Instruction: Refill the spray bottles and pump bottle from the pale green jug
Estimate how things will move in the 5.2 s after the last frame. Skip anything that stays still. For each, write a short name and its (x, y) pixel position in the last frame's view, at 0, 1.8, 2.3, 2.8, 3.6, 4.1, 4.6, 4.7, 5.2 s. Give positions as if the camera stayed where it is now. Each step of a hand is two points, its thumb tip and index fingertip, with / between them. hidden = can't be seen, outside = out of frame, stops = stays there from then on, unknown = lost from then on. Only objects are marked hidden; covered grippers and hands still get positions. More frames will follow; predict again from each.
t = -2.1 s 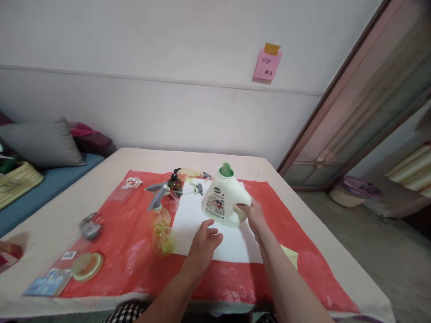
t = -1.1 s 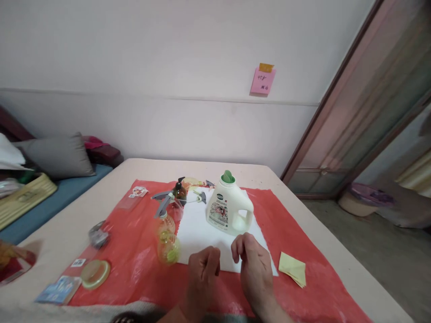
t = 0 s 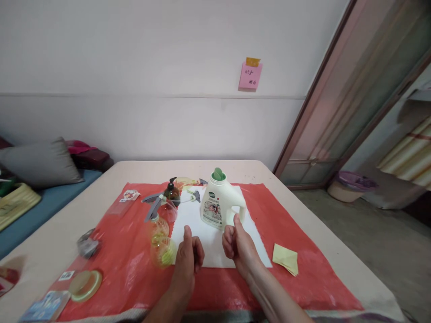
pale green detergent jug: (221, 203) (221, 203) (221, 203) (221, 203) (221, 202) (224, 203) (245, 199) (249, 200) (252, 206)
translucent yellow spray bottle body: (164, 252) (164, 252) (164, 252) (162, 249) (183, 218) (186, 216) (186, 213) (186, 213) (191, 214)

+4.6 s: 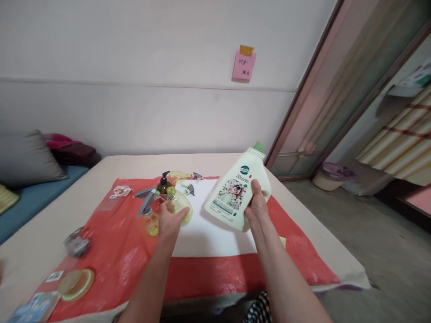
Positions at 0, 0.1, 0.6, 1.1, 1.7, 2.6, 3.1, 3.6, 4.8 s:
pale green detergent jug: (238, 191) (242, 192) (245, 197) (245, 196) (248, 195) hidden hidden (253, 207) (243, 205)
translucent yellow spray bottle body: (180, 207) (180, 207) (186, 207) (185, 208) (188, 207) (190, 215) stops
left hand: (185, 207)/(171, 201) (186, 207)/(172, 200) (191, 209)/(177, 200) (192, 210)/(178, 200) (194, 213)/(181, 201) (191, 228)/(187, 208) (191, 234)/(189, 213) (193, 231)/(187, 214) (194, 226)/(186, 211)

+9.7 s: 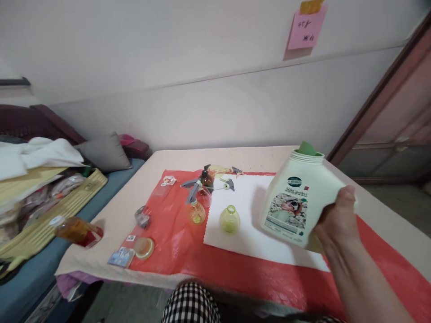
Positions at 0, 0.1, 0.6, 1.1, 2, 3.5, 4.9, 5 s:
pale green detergent jug: hidden (303, 202) (301, 207) (313, 215) (380, 244) (396, 237) (391, 232) (391, 232)
translucent yellow spray bottle body: (230, 220) (230, 220) (230, 220) (232, 218) (243, 233) stops

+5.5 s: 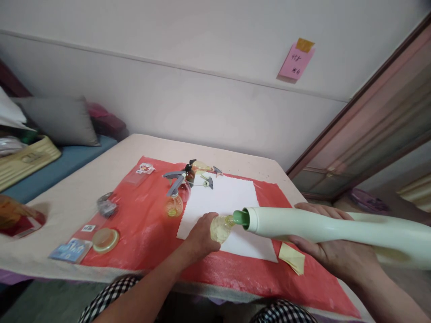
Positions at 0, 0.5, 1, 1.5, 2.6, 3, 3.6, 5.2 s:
pale green detergent jug: (334, 231) (334, 230) (334, 230) (334, 230) (333, 229) (334, 229) (334, 229) (273, 207)
right hand: (288, 239)/(295, 211) (288, 238)/(295, 210) (288, 238)/(295, 210) (290, 239)/(296, 209) (290, 237)/(297, 208) (290, 238)/(297, 209) (290, 236)/(297, 209) (297, 196)/(273, 193)

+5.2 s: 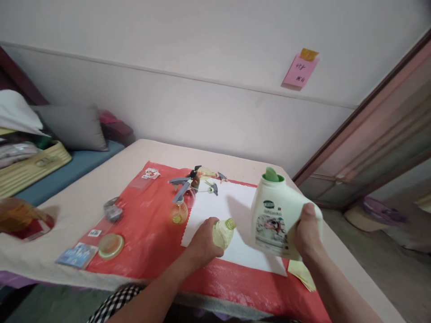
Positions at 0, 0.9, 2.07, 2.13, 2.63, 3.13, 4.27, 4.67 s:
pale green detergent jug: (281, 217) (253, 196) stops
translucent yellow spray bottle body: (223, 234) (213, 225) (212, 222) (213, 222) (216, 224) (218, 226) (231, 230) (230, 228)
grey and pale green trigger spray head: (212, 188) (212, 188) (254, 246) (272, 268) (305, 310) hidden (252, 196) (251, 198)
left hand: (219, 252)/(219, 225) (216, 238)/(210, 216) (213, 235)/(209, 214) (214, 235)/(211, 214) (207, 233)/(212, 212) (210, 239)/(217, 215) (233, 244)/(231, 215) (231, 242)/(229, 215)
right hand: (307, 206)/(281, 202) (251, 215)/(254, 209) (253, 230)/(245, 222) (263, 244)/(253, 233) (270, 258)/(272, 267) unknown

